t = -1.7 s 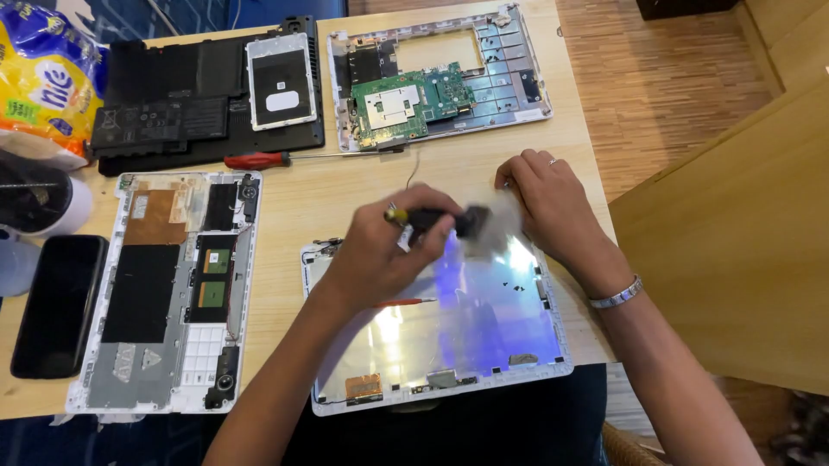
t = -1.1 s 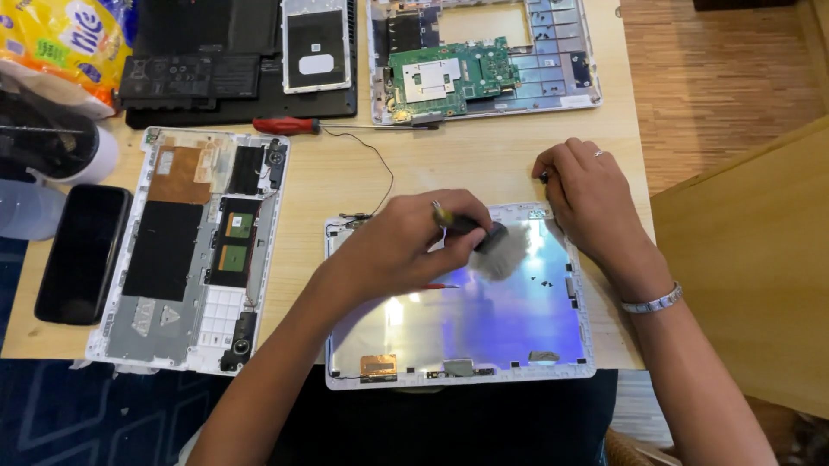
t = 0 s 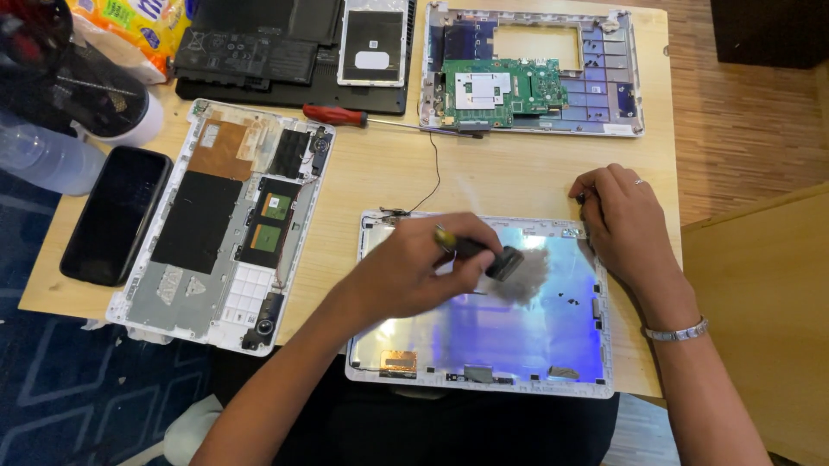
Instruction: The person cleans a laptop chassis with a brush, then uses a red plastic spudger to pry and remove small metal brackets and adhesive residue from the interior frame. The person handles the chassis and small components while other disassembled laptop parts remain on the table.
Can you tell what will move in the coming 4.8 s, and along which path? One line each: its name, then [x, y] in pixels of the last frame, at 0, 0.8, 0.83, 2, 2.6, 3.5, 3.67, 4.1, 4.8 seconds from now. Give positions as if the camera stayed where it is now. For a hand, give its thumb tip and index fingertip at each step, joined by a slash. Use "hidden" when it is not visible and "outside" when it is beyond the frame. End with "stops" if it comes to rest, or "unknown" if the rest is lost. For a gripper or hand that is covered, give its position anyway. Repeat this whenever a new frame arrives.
black-handled brush with fluffy grey bristles: [496, 260] [442, 213] [453, 234] [542, 172] [536, 166] [527, 174] stops
thin red spudger tool: [453, 291] [453, 291] [453, 291] [453, 291] [453, 291] [453, 291] [453, 291] [436, 285] [350, 228]
small metal hinge bracket: [580, 198] [581, 199] [581, 197] [581, 196] [570, 218] [552, 256] [555, 255] [561, 241] [554, 248]
left hand: [486, 263]/[497, 254] [429, 212]/[435, 205] [437, 226]/[441, 218] [515, 178]/[515, 162] [493, 169]/[496, 159] [349, 275]/[354, 269] [345, 274]/[350, 268] [399, 285]/[422, 271] [341, 217]/[349, 218]
right hand: [592, 195]/[577, 197] [588, 200]/[583, 198] [589, 200]/[583, 197] [591, 196]/[588, 194] [630, 185]/[616, 190] [552, 245]/[547, 244] [554, 248]/[538, 247] [559, 248]/[536, 240] [550, 215]/[553, 223]

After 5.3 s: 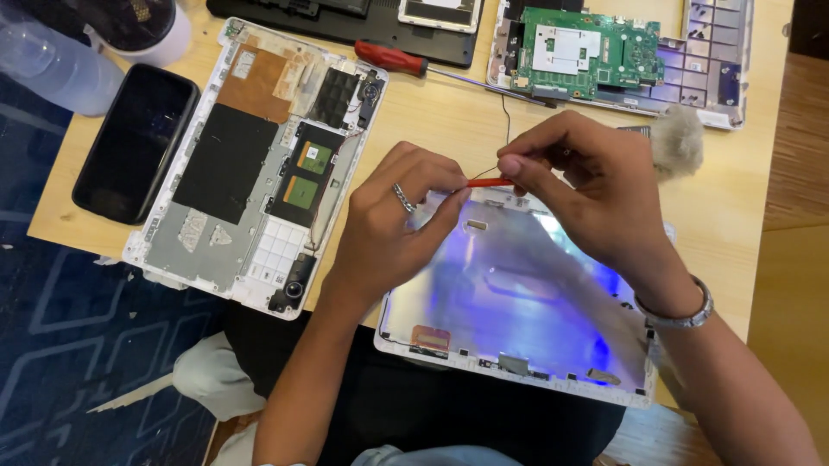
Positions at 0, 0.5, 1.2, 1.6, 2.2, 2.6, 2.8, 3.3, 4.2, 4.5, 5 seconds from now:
thin red spudger tool: [477, 183] [432, 182] [428, 175] [429, 186] [433, 184] [437, 178] [440, 182] [439, 190] [451, 175] [446, 182] [451, 176]
left hand: [468, 186]/[461, 194] [425, 176]/[433, 163] [432, 183]/[438, 178] [440, 183]/[445, 184] [448, 183]/[434, 200] [454, 174]/[439, 203] [462, 179]/[434, 213] [473, 186]/[445, 191] [471, 184]/[459, 173] [469, 183]/[449, 177] [466, 183]/[460, 176]
right hand: [504, 163]/[512, 159] [484, 203]/[472, 177] [480, 214]/[464, 200] [481, 214]/[464, 198] [483, 208]/[469, 196] [458, 204]/[451, 176] [448, 203]/[449, 187] [444, 201]/[443, 198] [447, 192]/[444, 195] [446, 192]/[440, 191] [453, 191]/[449, 191]

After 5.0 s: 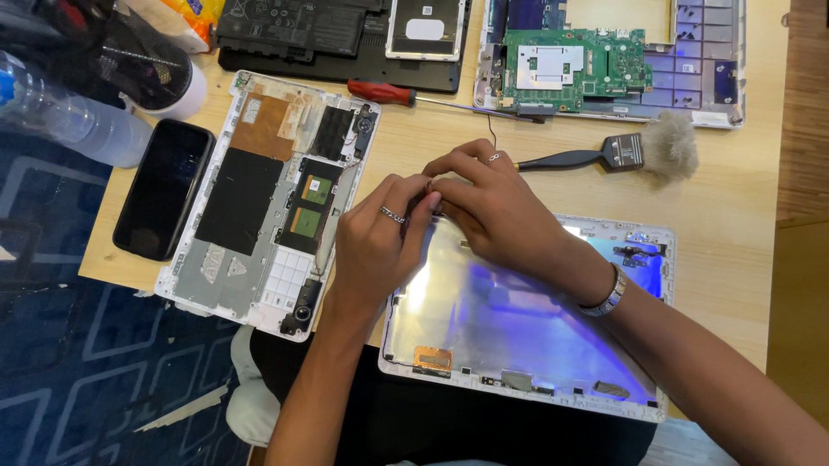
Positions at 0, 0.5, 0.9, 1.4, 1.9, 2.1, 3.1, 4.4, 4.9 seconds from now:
thin red spudger tool: [427, 189] [410, 196] [407, 205] [399, 202] [405, 207] [416, 219] hidden [414, 293] [414, 283]
left hand: [438, 194]/[433, 188] [426, 190]/[409, 207] [415, 193]/[403, 212] [415, 193]/[403, 214] [421, 204]/[406, 222] [425, 213]/[410, 229] [447, 254]/[423, 269] [427, 287]/[420, 290] [426, 279]/[414, 287]
right hand: [434, 202]/[430, 202] [461, 198]/[429, 190] [437, 207]/[437, 205] [430, 215]/[435, 212] [443, 219]/[443, 214] [465, 225]/[465, 210] [517, 266]/[514, 257] [520, 273]/[516, 263] [526, 280]/[522, 266]

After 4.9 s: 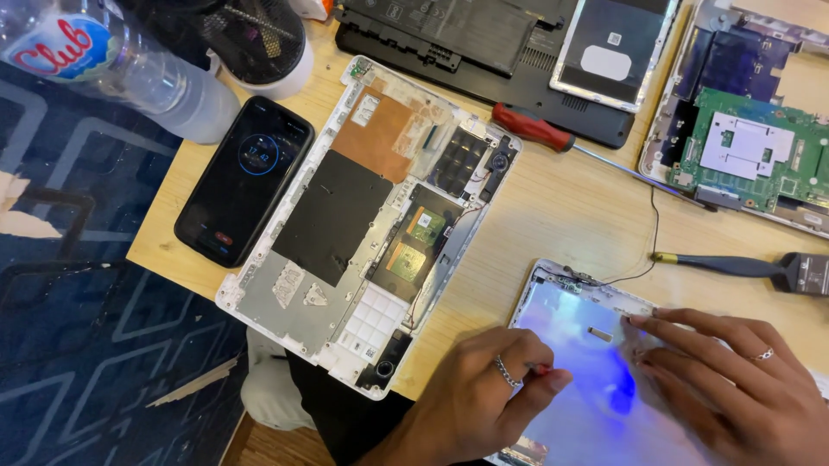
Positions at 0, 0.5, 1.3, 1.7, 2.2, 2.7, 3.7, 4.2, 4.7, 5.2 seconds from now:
thin red spudger tool: [543, 370] [542, 364] [543, 353] [543, 324] [506, 310] [500, 306] [501, 311] [495, 305] [497, 306] [501, 309]
left hand: [566, 374]/[539, 373] [566, 371]/[541, 367] [563, 357]/[545, 355] [555, 331]/[538, 325] [513, 307]/[508, 308] [505, 302]/[496, 302] [506, 307]/[499, 306] [502, 302]/[497, 298] [504, 303]/[499, 300] [509, 309]/[501, 304]
right hand: [655, 380]/[649, 358] [668, 371]/[646, 340] [672, 372]/[651, 345] [666, 355]/[639, 317] [735, 343]/[732, 327] [710, 389]/[710, 379] [688, 398]/[699, 386] [745, 423]/[743, 416] [766, 438]/[767, 427] [730, 431]/[737, 422]

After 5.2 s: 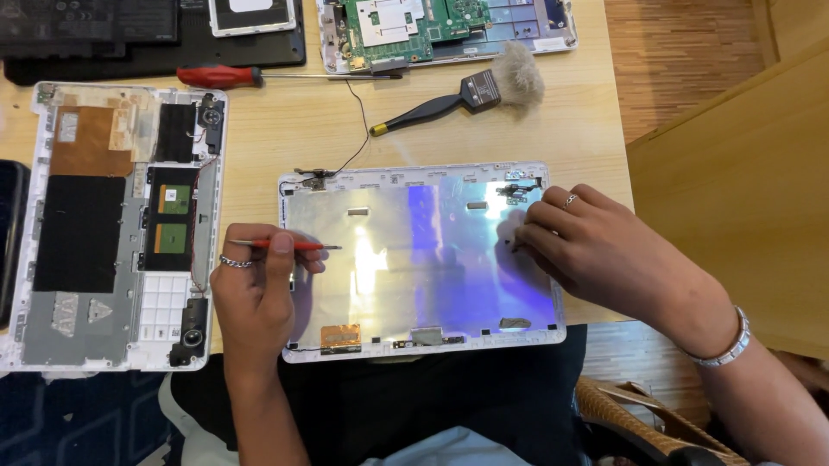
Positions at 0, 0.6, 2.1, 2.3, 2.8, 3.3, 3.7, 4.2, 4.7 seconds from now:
thin red spudger tool: [286, 245] [268, 250] [277, 184] [272, 184] [290, 193] [294, 192] [289, 190] [300, 186] [312, 169]
left hand: [285, 239]/[291, 241] [263, 243]/[276, 249] [283, 181]/[289, 186] [281, 184]/[290, 190] [307, 186]/[301, 201] [317, 173]/[304, 201] [314, 180]/[300, 194] [329, 180]/[314, 188] [308, 179]/[318, 157]
right hand: [521, 248]/[527, 240] [389, 268]/[397, 260] [374, 213]/[358, 203] [373, 215]/[357, 206] [363, 215]/[353, 208] [329, 198]/[329, 192] [325, 206]/[326, 198] [311, 199]/[324, 198] [316, 186]/[327, 191]

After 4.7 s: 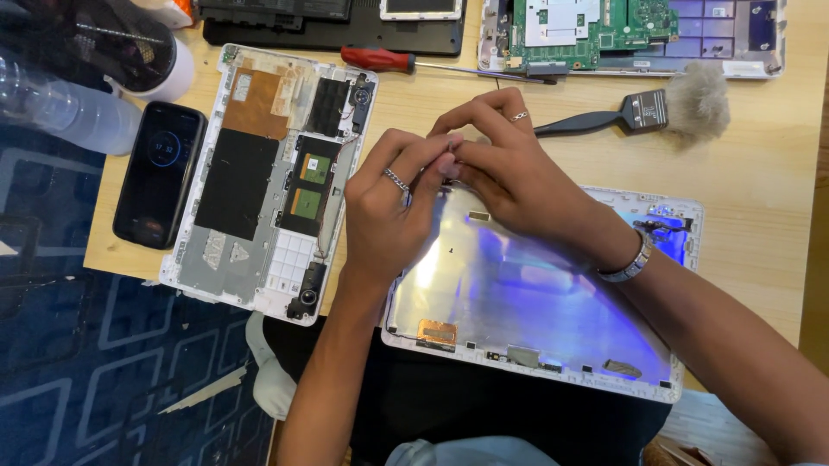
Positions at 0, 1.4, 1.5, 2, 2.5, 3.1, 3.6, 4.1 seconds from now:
thin red spudger tool: [448, 148] [387, 167] [392, 169] [394, 170] [411, 171] [418, 168] [431, 168] hidden
left hand: [442, 156]/[457, 135] [385, 145]/[378, 165] [388, 146]/[379, 167] [392, 151]/[385, 172] [420, 160]/[413, 169] [435, 165]/[422, 180] [451, 160]/[430, 188] [445, 156]/[429, 182]
right hand: [446, 164]/[449, 171] [443, 226]/[453, 217] [446, 243]/[457, 232] [452, 212]/[454, 200] [452, 181]/[444, 176] [448, 183]/[438, 169] [437, 177]/[437, 180] [436, 181]/[439, 172]

